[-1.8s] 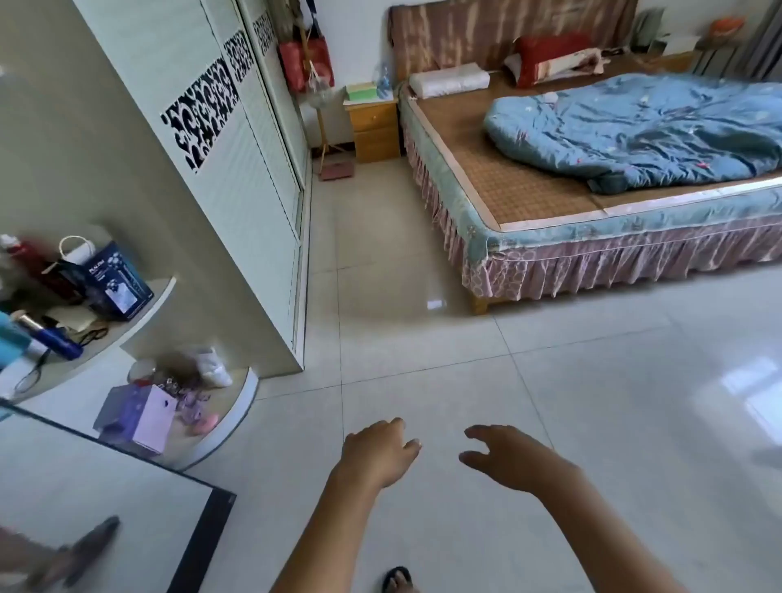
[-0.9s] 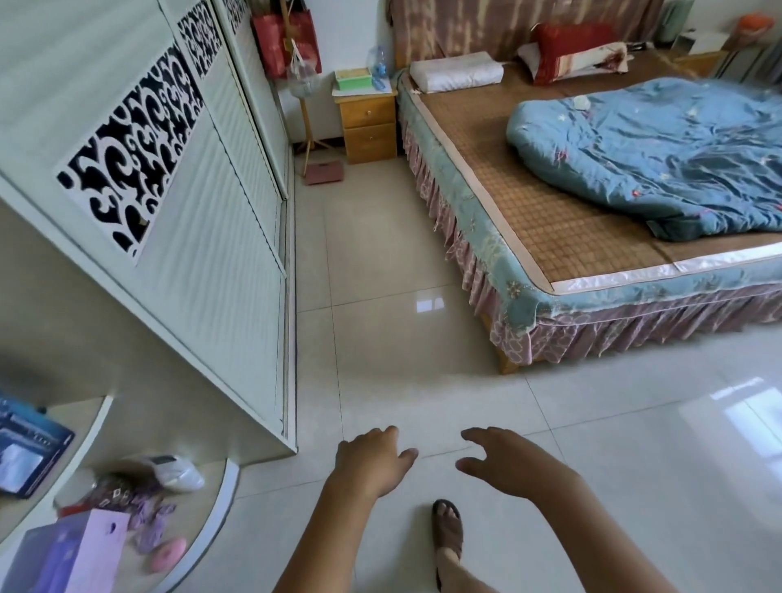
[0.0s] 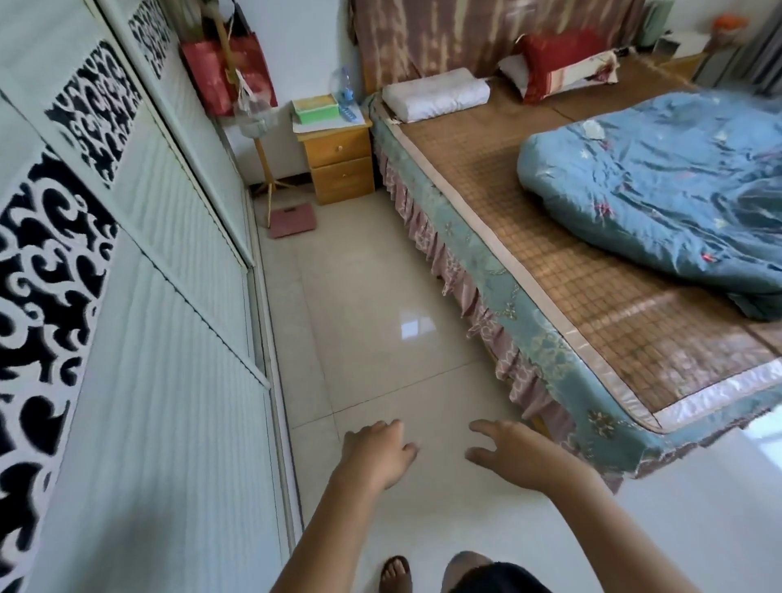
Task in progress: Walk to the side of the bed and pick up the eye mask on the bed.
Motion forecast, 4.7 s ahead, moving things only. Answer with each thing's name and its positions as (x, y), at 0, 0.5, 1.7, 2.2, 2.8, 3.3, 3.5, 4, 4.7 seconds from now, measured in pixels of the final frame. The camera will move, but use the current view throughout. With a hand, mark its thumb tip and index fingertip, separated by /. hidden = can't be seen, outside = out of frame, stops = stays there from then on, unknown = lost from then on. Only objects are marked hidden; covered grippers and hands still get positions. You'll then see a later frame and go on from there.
white floral eye mask: (594, 130) (594, 130) (594, 130) (594, 130) (594, 130) (593, 141) (593, 136) (579, 119) (512, 64)
left hand: (416, 438)/(393, 438) (418, 274)/(402, 280) (472, 112)/(467, 118) (525, 99)/(520, 105) (548, 143)/(554, 136) (547, 147)/(552, 144) (547, 147)/(552, 143) (546, 146)/(548, 142) (512, 60)/(511, 65)
right hand: (463, 448)/(466, 421) (449, 282)/(456, 276) (486, 118)/(492, 125) (537, 96)/(544, 103) (577, 126)/(586, 123) (592, 131)/(602, 135) (590, 129)/(597, 133) (577, 112)/(581, 116) (513, 59)/(513, 61)

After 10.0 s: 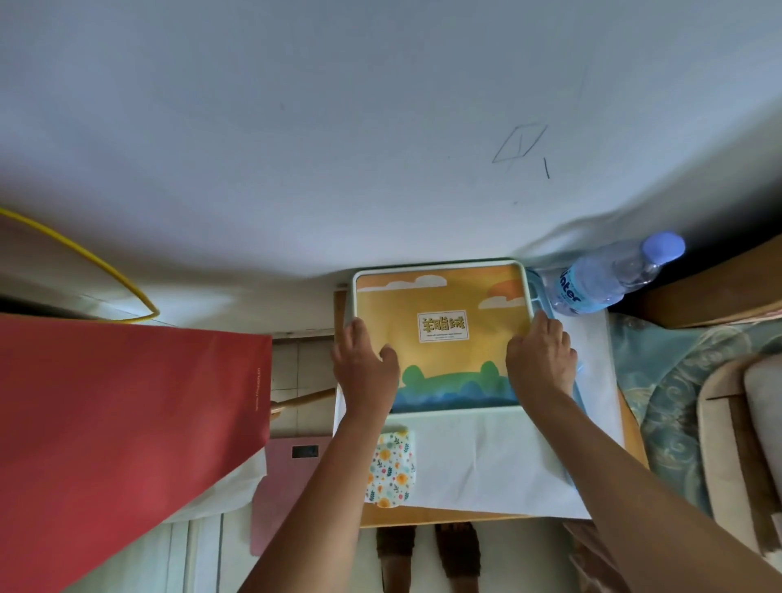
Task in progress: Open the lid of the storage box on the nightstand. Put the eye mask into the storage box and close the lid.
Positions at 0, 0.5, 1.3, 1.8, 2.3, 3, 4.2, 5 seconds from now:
white floral eye mask: (391, 468) (391, 468) (391, 468) (391, 468) (391, 468) (391, 468) (396, 465) (440, 329)
yellow illustrated box lid: (442, 335) (443, 336) (446, 330) (435, 325) (460, 368) (569, 415) (608, 452) (608, 450)
left hand: (383, 345)/(359, 318) (384, 341)/(365, 316) (380, 343)/(358, 308) (376, 341)/(349, 312) (390, 380)/(364, 342) (508, 428)/(489, 379) (376, 469)/(380, 415) (421, 357)/(395, 342)
right hand: (526, 338)/(536, 323) (514, 341)/(530, 330) (480, 329)/(547, 295) (451, 348)/(528, 257) (488, 394)/(560, 329) (608, 423)/(652, 389) (510, 490)/(508, 428) (536, 471)/(536, 418)

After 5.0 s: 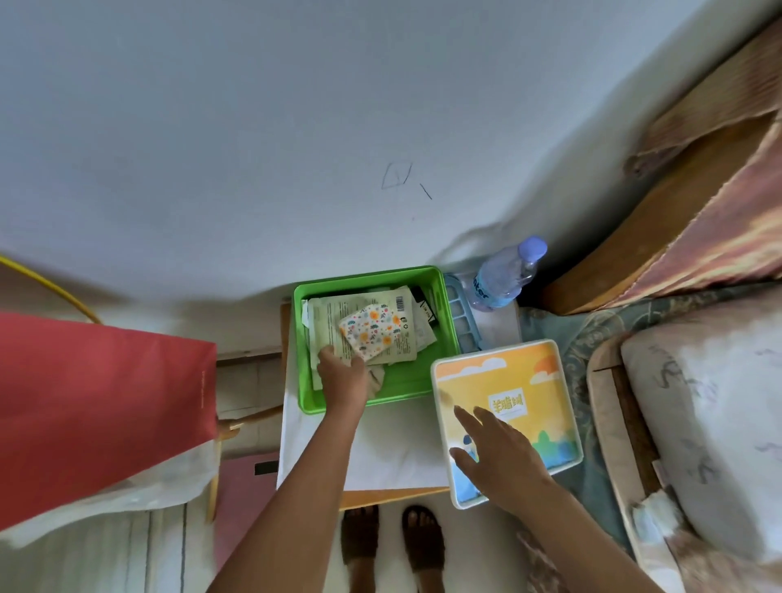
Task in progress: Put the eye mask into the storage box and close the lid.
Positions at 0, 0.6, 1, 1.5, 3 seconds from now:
yellow illustrated box lid: (507, 417) (509, 417) (443, 413) (382, 354) (379, 339)
left hand: (356, 355)/(335, 345) (457, 430)/(456, 423) (378, 413)/(379, 400) (298, 354)/(296, 350) (339, 319)/(318, 301)
right hand: (451, 440)/(452, 398) (487, 452)/(489, 407) (496, 438)/(523, 377) (467, 365)/(461, 369) (407, 319)/(429, 291)

